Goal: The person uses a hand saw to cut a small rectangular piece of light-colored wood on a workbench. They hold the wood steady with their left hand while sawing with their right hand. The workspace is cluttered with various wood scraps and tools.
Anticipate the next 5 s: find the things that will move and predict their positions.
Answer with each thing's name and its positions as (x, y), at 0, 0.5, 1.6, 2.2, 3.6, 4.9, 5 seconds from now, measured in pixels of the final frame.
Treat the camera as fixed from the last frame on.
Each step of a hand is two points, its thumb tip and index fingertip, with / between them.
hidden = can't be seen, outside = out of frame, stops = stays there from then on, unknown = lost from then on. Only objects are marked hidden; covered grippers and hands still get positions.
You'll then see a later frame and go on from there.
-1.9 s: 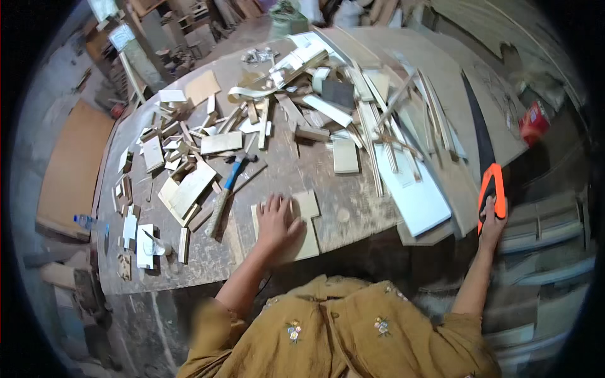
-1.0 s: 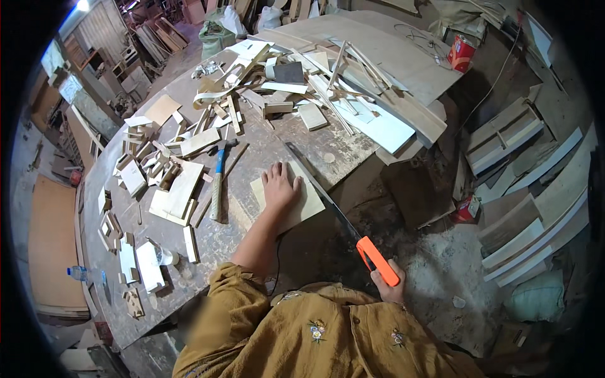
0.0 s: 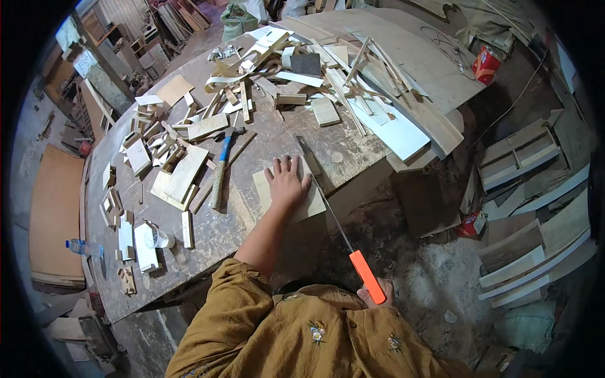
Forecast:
hand saw with orange handle: (340, 228) (337, 229) (337, 222) (327, 210) (388, 224) (340, 228) (340, 228)
small pale rectangular wood block: (325, 112) (325, 112) (325, 112) (325, 112) (321, 118) (297, 174) (297, 174)
left hand: (307, 176)/(294, 156) (308, 175)/(297, 155) (305, 174)/(294, 158) (304, 175)/(293, 160) (324, 137)/(318, 105) (305, 192)/(290, 155) (305, 192)/(289, 154)
right hand: (355, 292)/(367, 292) (347, 293)/(363, 294) (351, 282)/(360, 287) (337, 270)/(347, 273) (400, 301)/(399, 304) (360, 292)/(366, 293) (360, 293)/(366, 294)

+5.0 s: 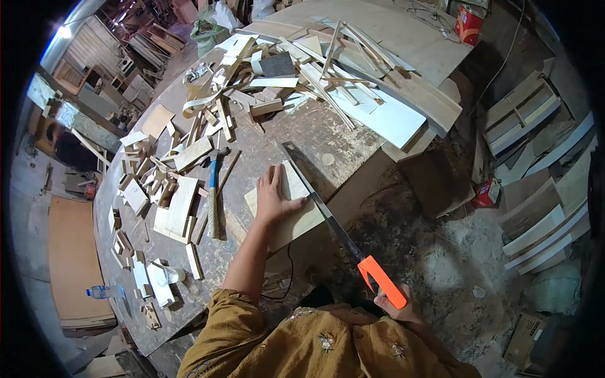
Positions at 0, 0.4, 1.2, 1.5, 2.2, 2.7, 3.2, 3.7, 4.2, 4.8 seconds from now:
hand saw with orange handle: (343, 235) (341, 236) (326, 219) (333, 224) (308, 198) (318, 200) (314, 197) (306, 193) (320, 204) (321, 206)
thin square plywood panel: (285, 212) (285, 211) (286, 209) (288, 208) (285, 207) (288, 200) (288, 198) (284, 200) (291, 209) (290, 206)
small pale rectangular wood block: (291, 183) (292, 184) (289, 184) (291, 182) (290, 184) (235, 170) stops
left hand: (302, 202)/(278, 165) (303, 202)/(279, 164) (301, 203)/(279, 165) (304, 202)/(281, 164) (302, 201)/(279, 165) (297, 183)/(286, 163) (298, 179)/(282, 163) (298, 180)/(281, 164) (322, 237)/(297, 191) (319, 232)/(294, 187)
right hand: (373, 301)/(380, 300) (371, 298)/(380, 298) (350, 281)/(362, 281) (360, 291)/(370, 291) (340, 256)/(350, 258) (345, 252)/(354, 255) (342, 252)/(353, 255) (332, 245)/(344, 246) (347, 256)/(356, 258) (353, 257)/(364, 262)

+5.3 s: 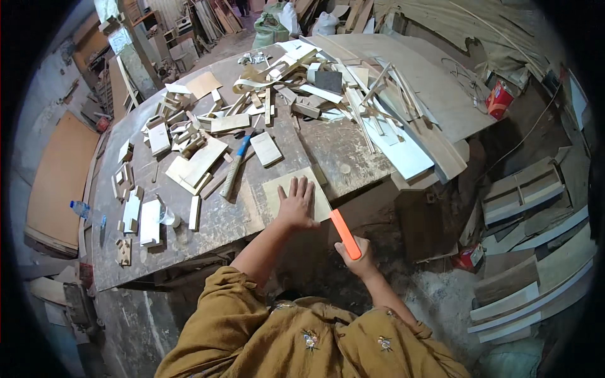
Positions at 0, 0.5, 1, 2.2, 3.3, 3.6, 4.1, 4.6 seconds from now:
hand saw with orange handle: (325, 196) (330, 200) (335, 217) (334, 203) (343, 229) (338, 200) (331, 197) (332, 193)
left hand: (315, 225)/(308, 183) (310, 219)/(309, 189) (308, 214)/(307, 182) (311, 221)/(309, 185) (314, 221)/(312, 188) (317, 221)/(313, 187) (313, 214)/(310, 184) (313, 219)/(310, 183)
right hand: (336, 244)/(343, 246) (337, 248)/(343, 251) (344, 273)/(352, 278) (348, 257)/(353, 264) (350, 278)/(355, 283) (349, 255)/(354, 264) (345, 249)/(352, 257) (347, 247)/(352, 251)

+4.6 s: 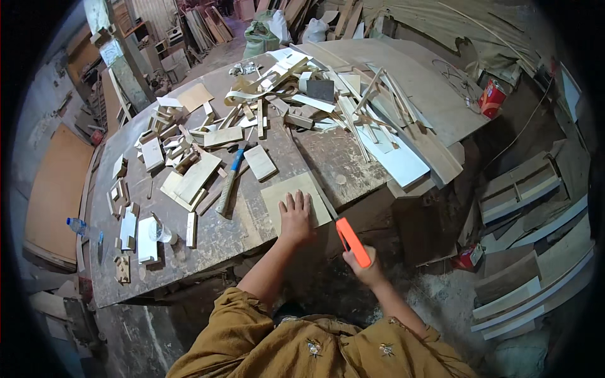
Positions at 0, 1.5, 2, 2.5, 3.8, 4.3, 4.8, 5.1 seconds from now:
hand saw with orange handle: (329, 205) (346, 235) (344, 235) (343, 236) (335, 209) (335, 214) (329, 204) (333, 209)
right hand: (347, 258)/(352, 262) (359, 288)/(363, 293) (358, 284)/(363, 289) (359, 287)/(364, 293) (355, 260)/(358, 264) (357, 263)/(360, 268) (347, 254)/(351, 259) (344, 257)/(349, 261)

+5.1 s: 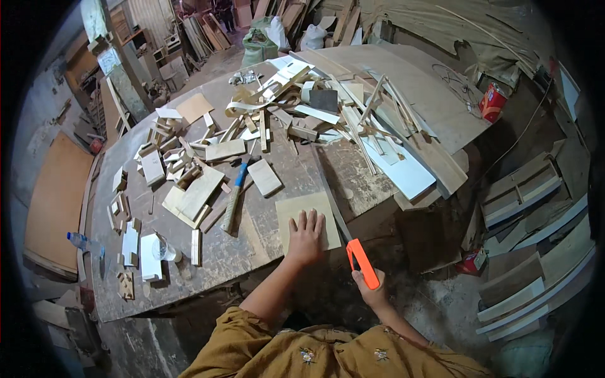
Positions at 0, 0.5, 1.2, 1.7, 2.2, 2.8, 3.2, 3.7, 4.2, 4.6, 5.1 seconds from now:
hand saw with orange handle: (341, 224) (346, 248) (342, 234) (345, 247) (344, 228) (345, 228) (346, 220) (346, 218) (348, 224) (348, 230) (339, 239)
thin square plywood panel: (308, 223) (306, 219) (311, 221) (317, 229) (323, 212) (322, 211) (322, 213) (321, 212) (323, 212) (324, 213) (320, 225)
left hand: (320, 246)/(319, 213) (319, 239)/(316, 210) (327, 242)/(322, 212) (338, 226)/(339, 201) (342, 211)/(337, 188) (345, 209)/(343, 187) (344, 210)/(343, 187) (343, 211)/(343, 187) (344, 211)/(343, 187) (345, 211)/(344, 187) (344, 224)/(346, 199)
right hand: (353, 272)/(358, 275) (354, 297)/(360, 294) (346, 281)/(352, 286) (335, 295)/(340, 304) (329, 277)/(333, 284) (333, 275)/(337, 282) (334, 273)/(336, 281) (333, 268)/(337, 275) (335, 272)/(338, 282) (336, 282)/(340, 292) (320, 288)/(325, 295)

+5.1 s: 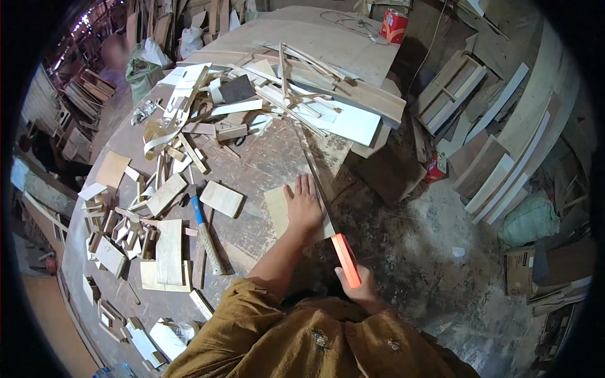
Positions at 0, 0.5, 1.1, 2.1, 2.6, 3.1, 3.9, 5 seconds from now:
hand saw with orange handle: (328, 216) (341, 217) (335, 207) (333, 208) (342, 223) (348, 237) (344, 223) (356, 248)
right hand: (340, 269)/(348, 272) (356, 272)/(363, 279) (350, 259)/(357, 265) (349, 261)/(358, 267) (358, 279)/(365, 285) (364, 292)/(371, 299) (359, 280)/(367, 285) (374, 300)/(378, 304)

